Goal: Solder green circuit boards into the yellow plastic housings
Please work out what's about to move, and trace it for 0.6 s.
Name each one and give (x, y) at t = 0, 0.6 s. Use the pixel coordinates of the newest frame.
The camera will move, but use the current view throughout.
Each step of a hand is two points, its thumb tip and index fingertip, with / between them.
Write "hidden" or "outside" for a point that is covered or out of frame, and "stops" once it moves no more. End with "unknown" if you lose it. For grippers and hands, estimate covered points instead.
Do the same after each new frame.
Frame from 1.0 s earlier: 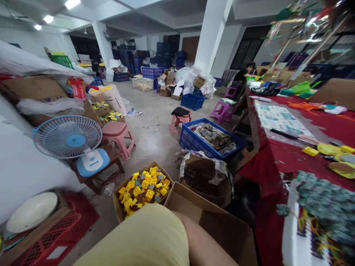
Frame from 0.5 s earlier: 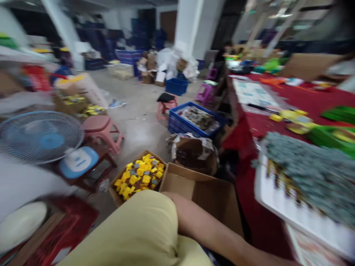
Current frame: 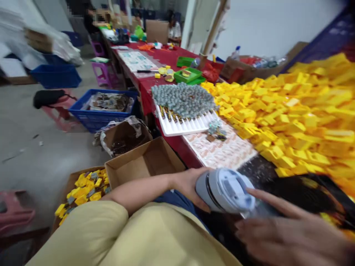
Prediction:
grey-blue tumbler: (210, 190) (233, 205)
round light-blue tumbler lid: (234, 189) (262, 215)
left hand: (204, 224)/(221, 176) (234, 234)/(246, 194)
right hand: (255, 249)/(232, 235) (244, 229)/(247, 191)

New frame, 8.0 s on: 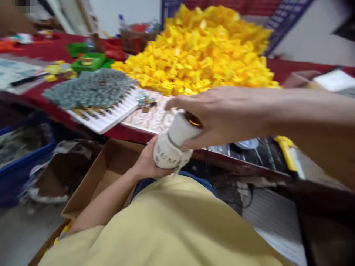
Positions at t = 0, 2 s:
white lettered thermos bottle: (168, 153) (171, 143)

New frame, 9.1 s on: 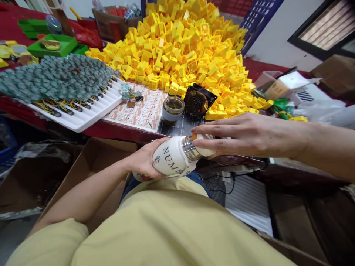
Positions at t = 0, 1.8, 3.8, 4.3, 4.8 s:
white lettered thermos bottle: (169, 157) (164, 156) hidden hidden (179, 179)
left hand: (165, 178)/(172, 139) (165, 178)/(161, 138) unknown
right hand: (218, 148)/(194, 145) (179, 146)/(186, 135) unknown

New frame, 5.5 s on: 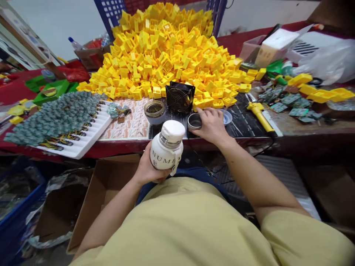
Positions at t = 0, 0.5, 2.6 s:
white lettered thermos bottle: (165, 153) (172, 150) outside
white steel-rimmed thermos cap: (195, 122) (189, 110) outside
left hand: (171, 169)/(156, 139) (180, 161)/(169, 135) unknown
right hand: (190, 126)/(195, 106) (186, 129)/(165, 142) outside

